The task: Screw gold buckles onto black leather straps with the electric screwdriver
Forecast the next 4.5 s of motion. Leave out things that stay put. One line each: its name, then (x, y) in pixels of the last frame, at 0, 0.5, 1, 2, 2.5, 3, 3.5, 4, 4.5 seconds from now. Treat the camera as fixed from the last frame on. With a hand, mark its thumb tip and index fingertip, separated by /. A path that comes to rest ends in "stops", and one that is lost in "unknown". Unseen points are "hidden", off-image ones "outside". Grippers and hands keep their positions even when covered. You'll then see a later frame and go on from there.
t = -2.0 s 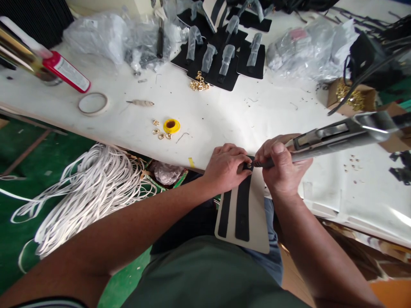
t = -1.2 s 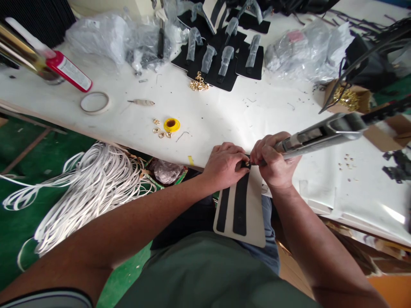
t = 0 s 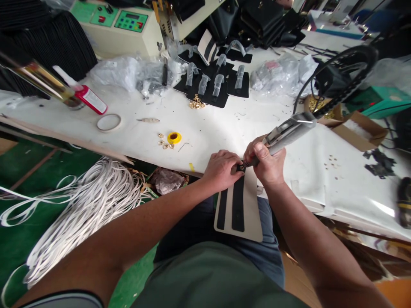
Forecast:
grey electric screwdriver: (281, 139) (258, 144) (264, 148) stops
beige and black leather panel with straps: (238, 204) (238, 203) (240, 201) (235, 199) stops
right hand: (256, 144)/(257, 157) (262, 151)/(265, 141) (244, 167)/(240, 165) (296, 179)/(290, 181) (321, 173)/(314, 173) (349, 161)/(346, 160) (348, 160)/(347, 159) (352, 158)/(348, 160) (299, 180)/(295, 184)

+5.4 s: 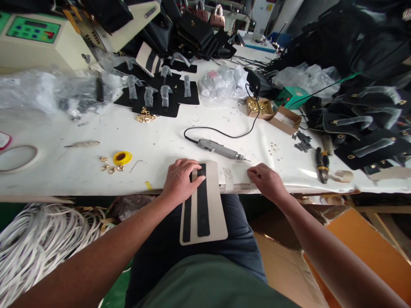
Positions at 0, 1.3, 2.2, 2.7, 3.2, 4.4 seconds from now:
grey electric screwdriver: (220, 150) (220, 150) (220, 150) (220, 150) (221, 139) (213, 143)
right hand: (250, 173)/(248, 174) (203, 173)/(206, 176) (200, 172)/(206, 174) (211, 160)/(213, 161) (220, 141)/(219, 145) (200, 151)/(198, 151)

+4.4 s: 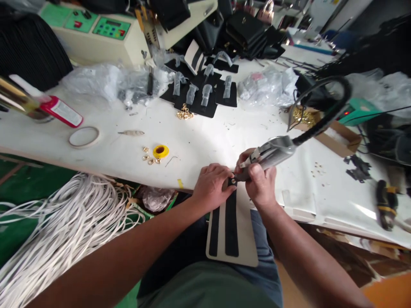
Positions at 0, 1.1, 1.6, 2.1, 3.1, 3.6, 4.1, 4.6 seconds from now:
grey electric screwdriver: (266, 157) hidden (270, 163) (270, 163) (271, 162) (265, 168) (254, 156) (264, 172)
beige and black leather panel with straps: (231, 224) (232, 223) (232, 225) (233, 225) (233, 224) (233, 222) (235, 217) (244, 219)

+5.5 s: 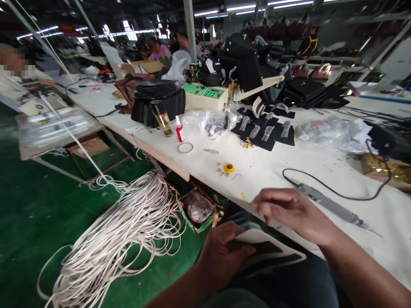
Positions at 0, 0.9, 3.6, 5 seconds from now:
beige and black leather panel with straps: (266, 251) hidden (287, 271) outside
gold buckle: hidden hidden (310, 239) (338, 289)
left hand: (257, 249)/(253, 247) (247, 258)/(243, 252) outside/(288, 278) (316, 292)/(331, 297)
right hand: (255, 210)/(253, 213) (230, 179)/(233, 183) (320, 250)/(312, 257) (345, 295)/(335, 293)

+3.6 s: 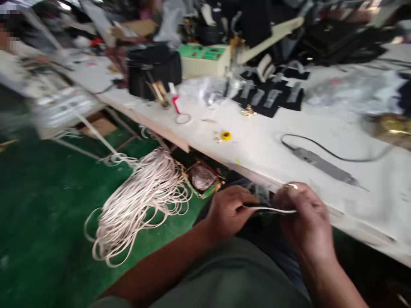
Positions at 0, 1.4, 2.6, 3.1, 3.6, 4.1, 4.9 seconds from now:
beige and black leather panel with straps: (266, 210) (305, 239) (307, 234) (307, 231) (314, 234) (301, 208) (281, 185)
gold buckle: (292, 186) (310, 224) (310, 221) (311, 218) (311, 223) hidden hidden
left hand: (278, 233)/(267, 215) (291, 226)/(303, 229) (296, 226)/(307, 226) (292, 221)/(305, 221) (295, 225)/(312, 227) (296, 204)/(303, 204) (293, 174)/(291, 168)
right hand: (298, 192)/(291, 200) (315, 227)/(308, 227) (313, 228)/(311, 218) (318, 227)/(313, 223) (316, 239)/(314, 222) (315, 212)/(301, 206) (300, 170)/(306, 175)

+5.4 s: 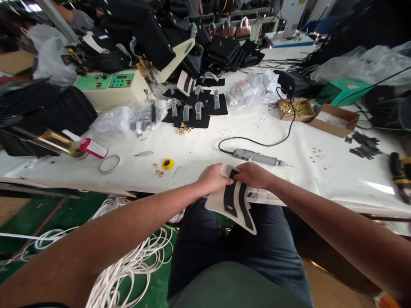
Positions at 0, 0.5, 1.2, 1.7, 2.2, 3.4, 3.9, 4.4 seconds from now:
beige and black leather panel with straps: (232, 198) (226, 206) (223, 201) (221, 202) (225, 204) (232, 209) stops
right hand: (237, 178)/(242, 182) (236, 177)/(237, 176) (257, 171)/(256, 167) (327, 156)/(325, 154) (328, 156)/(326, 158) (234, 177)/(235, 180) stops

